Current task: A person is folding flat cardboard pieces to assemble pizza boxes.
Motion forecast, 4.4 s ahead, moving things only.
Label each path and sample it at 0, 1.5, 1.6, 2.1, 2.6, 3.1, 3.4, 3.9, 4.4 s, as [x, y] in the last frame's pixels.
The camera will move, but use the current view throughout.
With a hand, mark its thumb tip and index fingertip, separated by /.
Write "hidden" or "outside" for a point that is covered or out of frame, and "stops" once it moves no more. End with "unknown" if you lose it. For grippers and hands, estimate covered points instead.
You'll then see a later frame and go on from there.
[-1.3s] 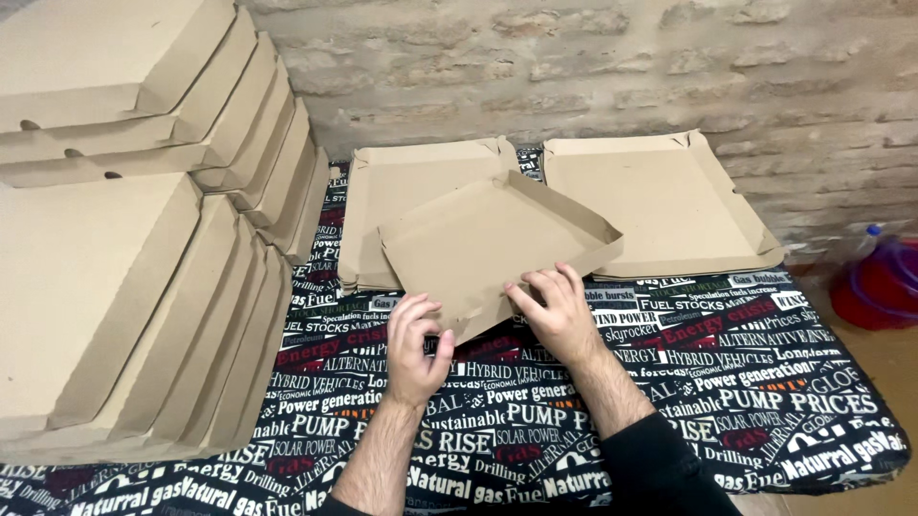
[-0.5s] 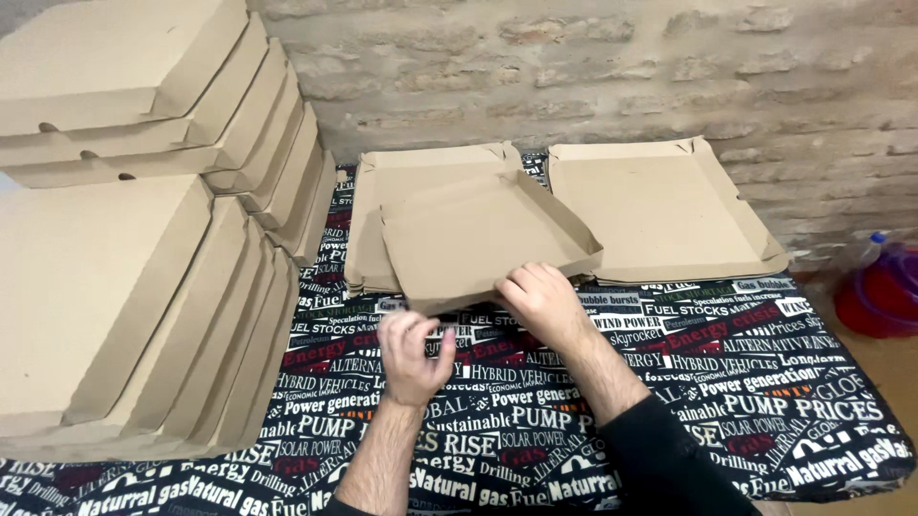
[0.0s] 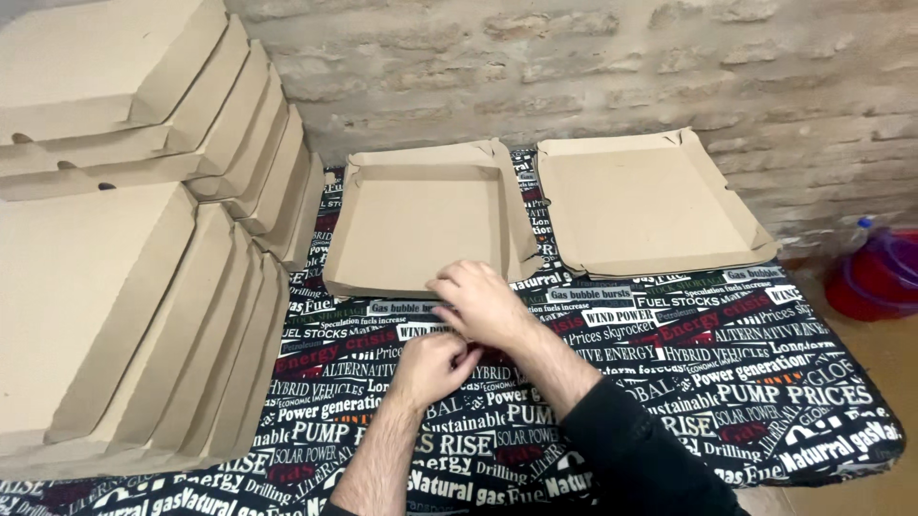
cardboard pizza box lid: [648, 202] [666, 252] [665, 253] [674, 253] [671, 253] [654, 250] [643, 250] [671, 240] [646, 255]
left hand: [478, 354]/[456, 367] [527, 344]/[528, 337] [546, 327]/[547, 312] [580, 306]/[578, 305] [581, 310]/[576, 308] [568, 303]/[560, 294] [536, 294]/[524, 285] [554, 299]/[537, 257] [576, 319]/[567, 317]
right hand: [434, 312]/[432, 289] [642, 298]/[649, 289] [638, 302]/[648, 294] [629, 304]/[640, 301] [624, 306]/[636, 305] [660, 295]/[674, 282] [759, 313]/[786, 269] [674, 293]/[671, 285] [628, 312]/[611, 299]

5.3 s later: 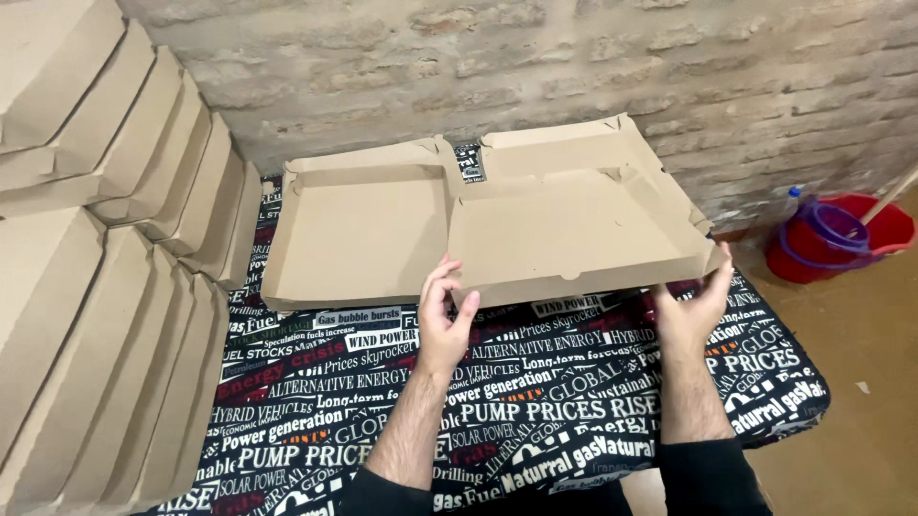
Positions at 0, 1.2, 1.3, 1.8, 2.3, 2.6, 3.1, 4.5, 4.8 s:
cardboard pizza box lid: [571, 232] [575, 243] [575, 243] [576, 243] [578, 264] [591, 244] [580, 244] [580, 242] [592, 214]
left hand: [477, 293]/[461, 294] [503, 313]/[497, 312] [505, 309]/[500, 304] [520, 315]/[503, 281] [470, 306]/[457, 297] [485, 298]/[465, 261] [508, 312]/[500, 305] [529, 325]/[504, 309] [535, 325]/[515, 300]
right hand: [651, 275]/[725, 243] [582, 294]/[574, 281] [581, 299]/[573, 285] [574, 304]/[564, 291] [643, 276]/[692, 249] [634, 278]/[631, 268] [599, 292]/[589, 274] [623, 291]/[614, 291] [622, 254]/[633, 248]

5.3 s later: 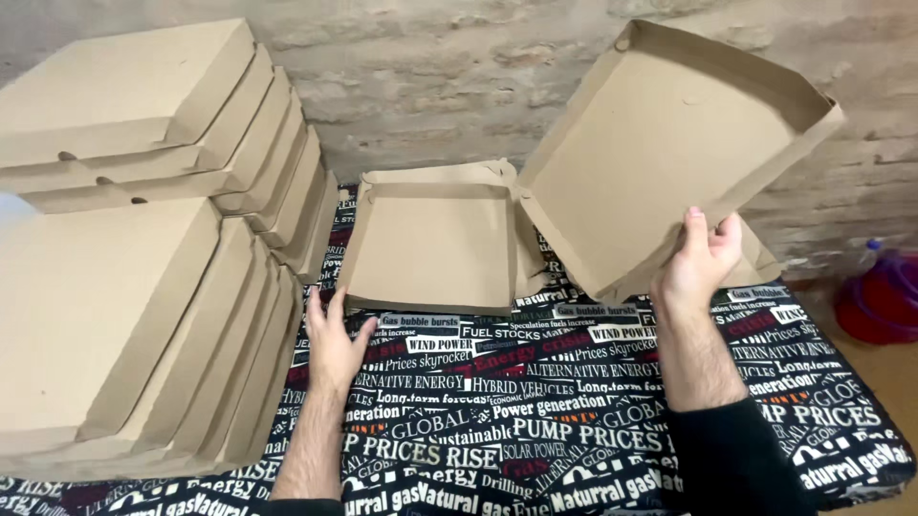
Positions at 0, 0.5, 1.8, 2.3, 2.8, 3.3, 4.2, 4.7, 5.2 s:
cardboard pizza box lid: [671, 155] [576, 136] [437, 222] [432, 225] [444, 249] [445, 254] [444, 254] [179, 291] [64, 292]
left hand: [375, 321]/[343, 287] [382, 324]/[367, 318] [390, 328]/[378, 320] [386, 329]/[377, 320] [383, 342]/[350, 292] [386, 324]/[384, 307] [419, 316]/[404, 316] outside outside
right hand: [695, 208]/[709, 201] [590, 167]/[610, 136] [447, 262]/[430, 230] [442, 269]/[430, 241] [453, 326]/[433, 305] [525, 298]/[545, 279] [562, 286]/[530, 312] [543, 283]/[527, 313] [538, 292]/[526, 316]

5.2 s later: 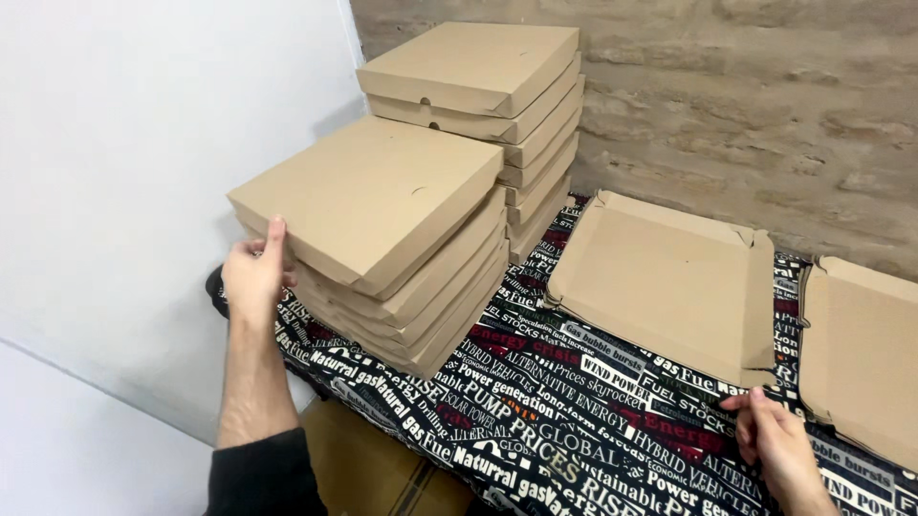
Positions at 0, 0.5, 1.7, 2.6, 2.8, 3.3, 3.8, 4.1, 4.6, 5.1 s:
cardboard pizza box lid: [370, 193] [372, 193] [421, 200] stops
cardboard pizza box base: [664, 282] [664, 282] [664, 282] [665, 276] [674, 271] [701, 281] [767, 341] [772, 343] [768, 341] [750, 325]
left hand: [278, 219]/[268, 246] [388, 296]/[353, 246] [645, 355]/[637, 347] [649, 343]/[653, 340] [668, 338]/[670, 336] [682, 324]/[680, 323] [670, 405]/[666, 361] [660, 386]/[656, 379] [666, 394]/[672, 389] [634, 358]/[627, 349]
right hand: [753, 388]/[722, 406] [748, 390]/[717, 408] [812, 399]/[778, 406] [813, 398]/[777, 406] [834, 403]/[800, 406] [800, 403]/[857, 388] [740, 412]/[752, 368] [725, 405]/[736, 369] [707, 415]/[714, 372] [781, 396]/[853, 382]

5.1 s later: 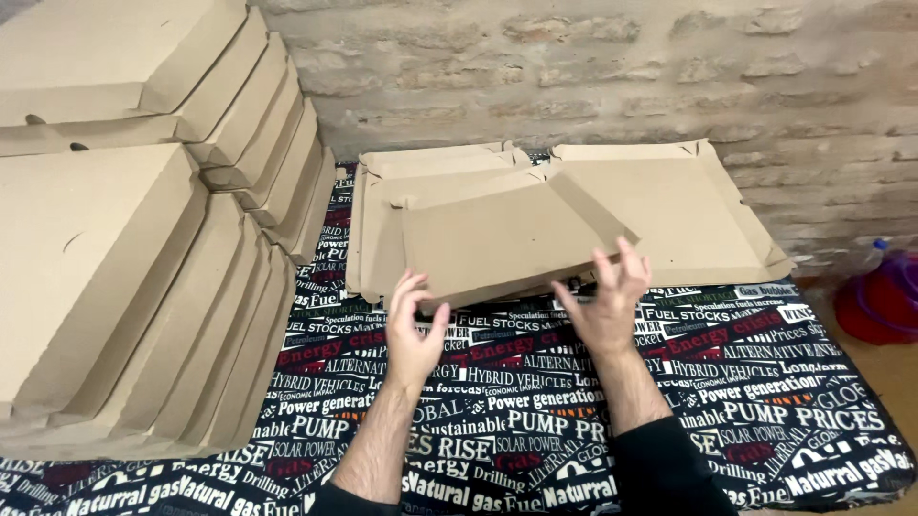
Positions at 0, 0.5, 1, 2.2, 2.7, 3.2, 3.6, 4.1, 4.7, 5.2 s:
cardboard pizza box base: [509, 236] [485, 259] [527, 253] [518, 265] [529, 248] [527, 247] [526, 247] [522, 245] [507, 261] [525, 250]
left hand: [444, 305]/[436, 300] [404, 289]/[346, 261] [455, 316]/[444, 318] [426, 301]/[403, 281] [473, 328]/[464, 301] [459, 320]/[455, 319] [467, 320]/[464, 316] [472, 320]/[464, 311] [407, 298]/[392, 279] [460, 333]/[450, 318]
right hand: [561, 277]/[594, 246] [580, 277]/[586, 262] [524, 303]/[510, 292] [595, 266]/[627, 236] [518, 319]/[520, 277] [518, 321]/[523, 271] [512, 322]/[514, 281] [519, 315]/[516, 280] [603, 273]/[592, 248] [535, 295]/[522, 283]

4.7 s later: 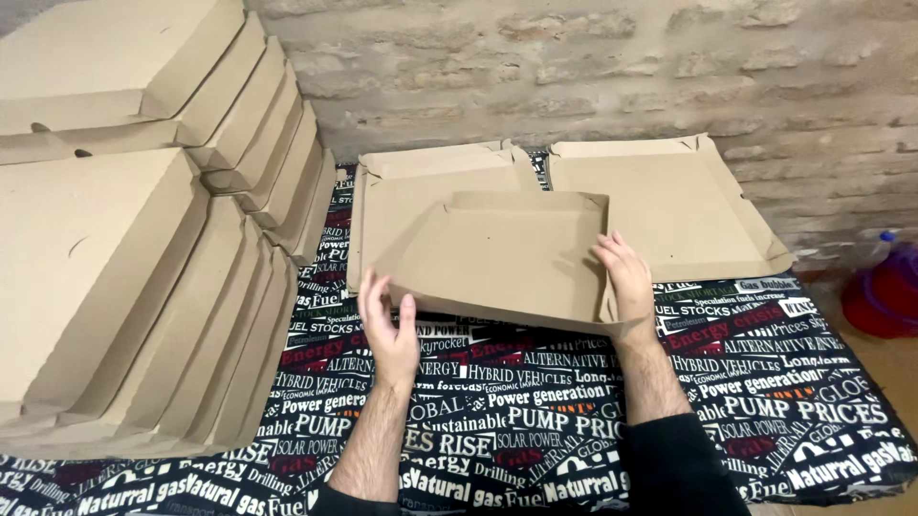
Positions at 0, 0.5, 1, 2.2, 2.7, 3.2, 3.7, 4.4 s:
cardboard pizza box base: [505, 259] [523, 249] [521, 247] [444, 238] stops
cardboard pizza box lid: [663, 206] [663, 206] [663, 206] [663, 206] [660, 206] [661, 199] [681, 259] [691, 254]
left hand: [406, 298]/[391, 279] [459, 332]/[449, 317] [462, 321]/[458, 318] [443, 321]/[421, 285] [440, 319]/[419, 287] [438, 316]/[429, 303] [522, 336]/[525, 316] [586, 311]/[584, 309]
right hand: [601, 270]/[590, 246] [534, 293]/[520, 281] [529, 300]/[512, 289] [601, 283]/[611, 269] [615, 278]/[614, 276] [664, 254]/[662, 254] [650, 308]/[658, 295] [644, 312]/[656, 312]

